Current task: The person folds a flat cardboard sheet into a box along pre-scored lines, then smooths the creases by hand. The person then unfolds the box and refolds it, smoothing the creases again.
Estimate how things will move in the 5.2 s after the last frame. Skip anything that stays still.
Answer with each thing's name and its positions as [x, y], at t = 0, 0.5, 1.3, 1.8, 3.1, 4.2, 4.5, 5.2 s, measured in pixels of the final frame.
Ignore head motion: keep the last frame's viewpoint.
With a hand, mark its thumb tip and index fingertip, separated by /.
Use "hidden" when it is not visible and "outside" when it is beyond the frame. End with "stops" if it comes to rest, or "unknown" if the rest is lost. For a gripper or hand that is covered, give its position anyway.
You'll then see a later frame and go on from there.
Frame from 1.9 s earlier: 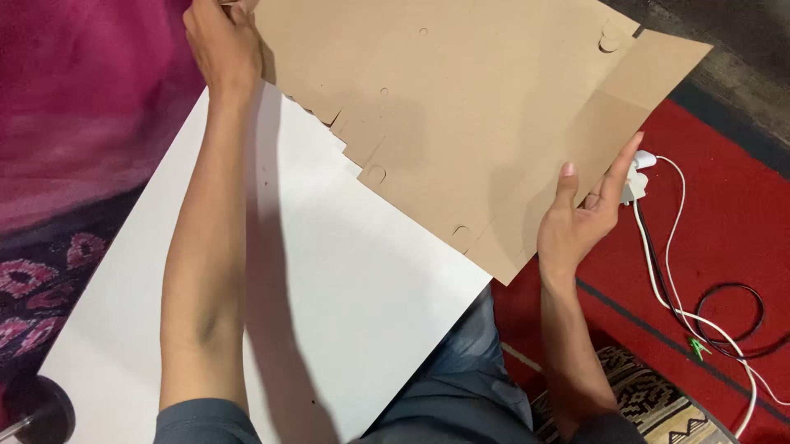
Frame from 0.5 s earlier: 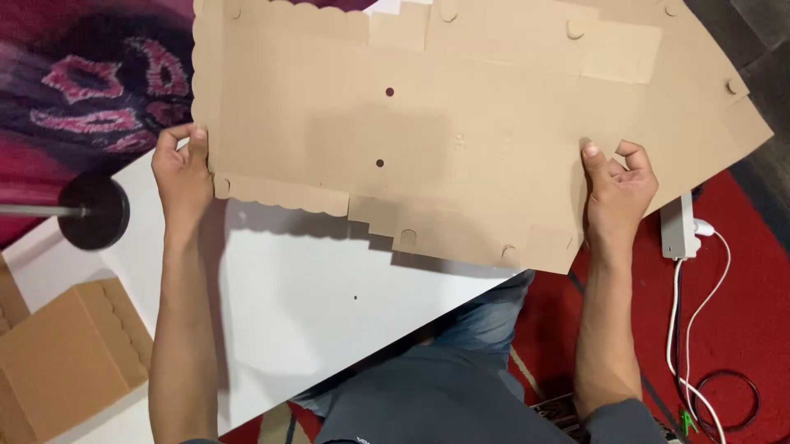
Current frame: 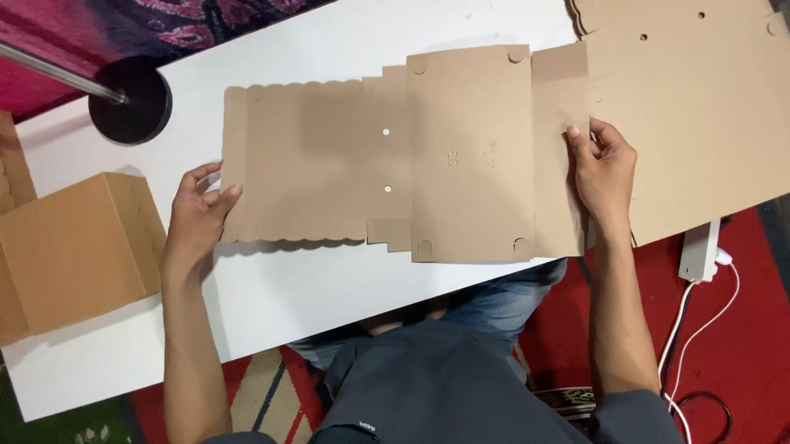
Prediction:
flat brown cardboard box blank with scalloped edges: [405, 160] [371, 154] [371, 149] [360, 143] [350, 149] [352, 151] [350, 151] [341, 150]
left hand: [238, 189]/[220, 168] [409, 273]/[400, 209] [388, 179]/[390, 139] [449, 202]/[447, 158] [429, 239]/[422, 178] [440, 187]/[434, 152] [436, 183]/[434, 147] [450, 243]/[448, 218]
right hand: [577, 131]/[582, 121] [525, 144]/[539, 99] [513, 161]/[508, 148] [471, 161]/[466, 132] [442, 186]/[433, 162] [460, 174]/[463, 140] [472, 164]/[482, 121] [508, 185]/[511, 161]

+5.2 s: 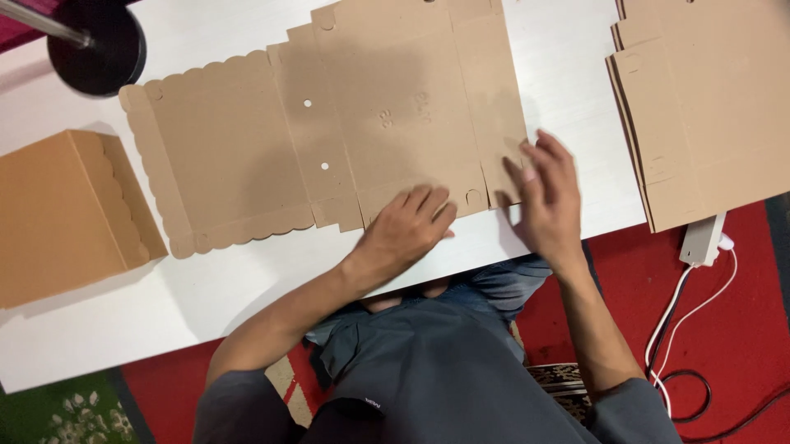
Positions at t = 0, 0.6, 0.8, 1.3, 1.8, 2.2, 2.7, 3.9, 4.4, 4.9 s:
flat brown cardboard box blank with scalloped edges: [334, 131] [363, 143] [359, 123] [346, 122] [384, 113] [361, 132] [396, 130] [374, 103] [367, 76] [367, 77]
left hand: [452, 232]/[451, 206] [474, 255]/[476, 239] [446, 257]/[450, 244] [460, 267]/[450, 258] [426, 262]/[456, 232] [428, 285]/[407, 247] [356, 272]/[369, 253] [392, 242]/[384, 225] [382, 217]/[369, 204] [386, 227]/[379, 200]
right hand: [518, 172]/[521, 146] [519, 171]/[508, 149] [501, 180]/[500, 142] [429, 183]/[434, 135] [463, 201]/[472, 162] [428, 251]/[440, 203] [430, 255]/[421, 230] [423, 231]/[404, 217] [413, 205]/[393, 195] [390, 232]/[377, 208]

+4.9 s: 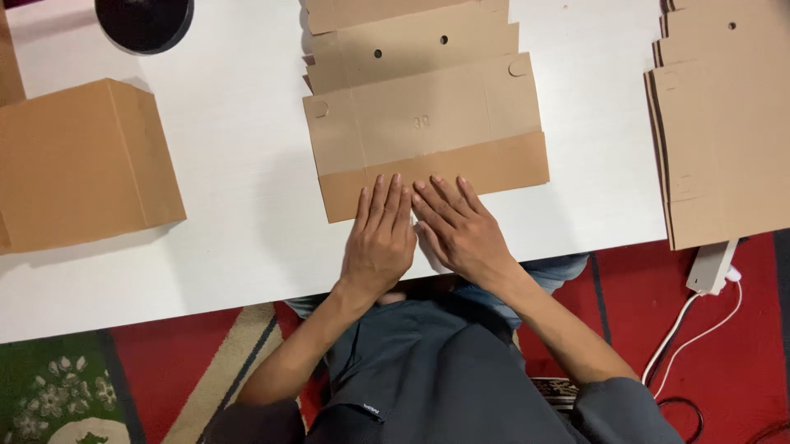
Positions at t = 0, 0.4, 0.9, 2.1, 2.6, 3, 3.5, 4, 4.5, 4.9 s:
flat brown cardboard box blank with scalloped edges: [413, 65] [415, 71] [417, 69] [412, 65] [403, 65] [402, 62] [403, 96] [402, 82] [403, 80] [391, 85]
left hand: [412, 217]/[409, 189] [419, 222]/[409, 195] [479, 222]/[472, 194] [403, 222]/[392, 193] [456, 228]/[451, 200] [354, 225]/[352, 200] [387, 248]/[364, 230] [429, 234]/[426, 210] [472, 237]/[477, 203] [371, 251]/[369, 222]
right hand: [415, 222]/[406, 197] [460, 213]/[462, 184] [514, 196]/[515, 168] [410, 220]/[407, 192] [446, 209]/[444, 181] [495, 196]/[491, 170] [464, 222]/[474, 196] [472, 195]/[472, 169] [497, 187]/[499, 164] [483, 190]/[485, 166]

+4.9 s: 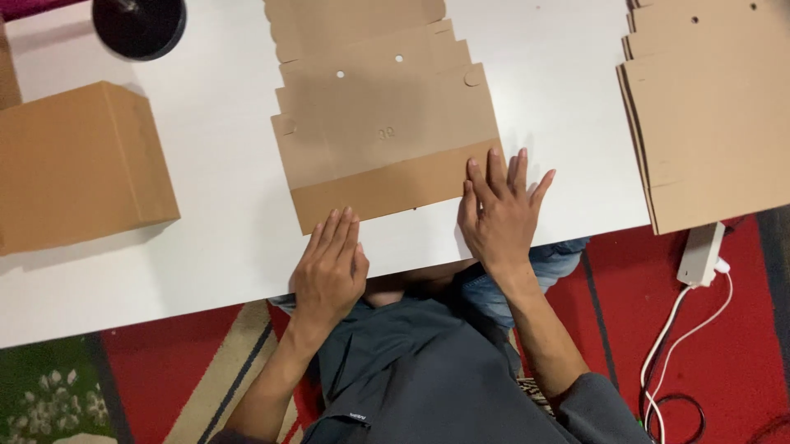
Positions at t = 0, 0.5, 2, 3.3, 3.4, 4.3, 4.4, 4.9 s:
flat brown cardboard box blank with scalloped edges: [374, 84] [373, 83] [390, 82] [375, 80] [373, 69] [379, 59] stops
left hand: [360, 246]/[357, 218] [361, 247]/[362, 220] [365, 253]/[339, 231] [389, 205]/[371, 158] [389, 195]/[371, 148] [394, 186]/[374, 144] [388, 165]/[370, 133] [311, 1]/outside
right hand: [468, 184]/[468, 160] [435, 187]/[467, 137] [461, 187]/[461, 157] outside outside [404, 176]/[392, 150] stops

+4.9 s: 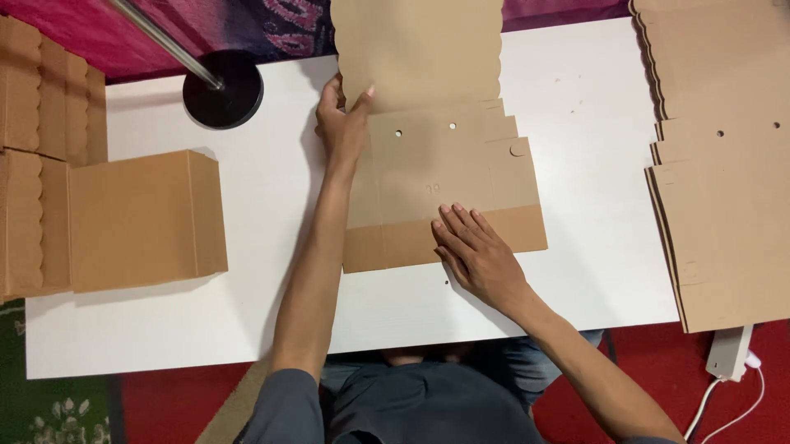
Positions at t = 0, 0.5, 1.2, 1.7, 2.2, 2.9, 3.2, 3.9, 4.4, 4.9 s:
flat brown cardboard box blank with scalloped edges: [427, 143] [420, 132] [422, 118] [422, 114] [420, 115] [419, 117] [420, 117] [418, 113] stops
left hand: [371, 92]/[351, 75] [369, 94]/[332, 69] [427, 224]/[423, 191] [424, 219]/[423, 188] [438, 256]/[435, 224] [425, 256]/[414, 225] [417, 253]/[411, 226] [414, 245]/[410, 224] [440, 248]/[438, 221] [397, 255]/[393, 226]
right hand: [440, 249]/[433, 222] [431, 234]/[423, 209] [430, 230]/[426, 197] [486, 229]/[493, 200] [453, 239]/[450, 209] [425, 248]/[418, 219] [476, 242]/[468, 213] [504, 241]/[497, 213] [448, 247]/[437, 221] [449, 246]/[436, 219]

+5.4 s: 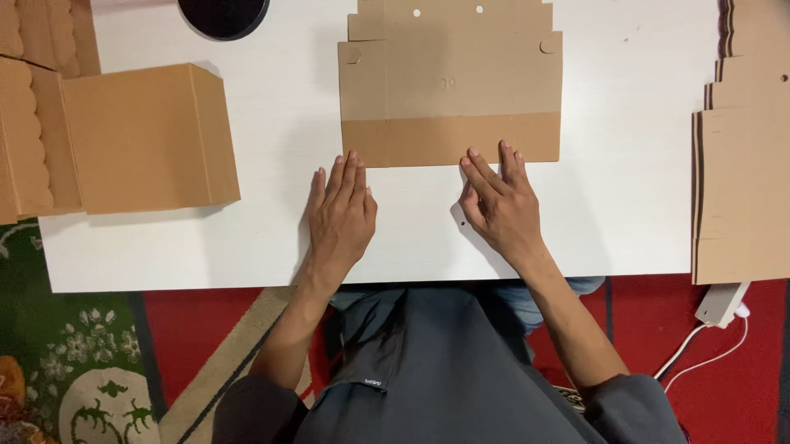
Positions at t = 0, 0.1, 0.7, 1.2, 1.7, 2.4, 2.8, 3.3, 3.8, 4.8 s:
left hand: [366, 192]/[361, 164] [376, 187]/[366, 163] [386, 185]/[379, 162] [432, 192]/[433, 164] [439, 192]/[438, 166] [445, 193]/[448, 164] [450, 190]/[447, 162] [470, 193]/[468, 164] [386, 189]/[385, 162] [410, 184]/[405, 159]
right hand: [474, 188]/[463, 160] [474, 188]/[461, 160] [472, 186]/[462, 158] [460, 187]/[450, 158] [449, 188]/[441, 160] [457, 186]/[451, 160] [505, 180]/[505, 149] [514, 175]/[512, 147] stops

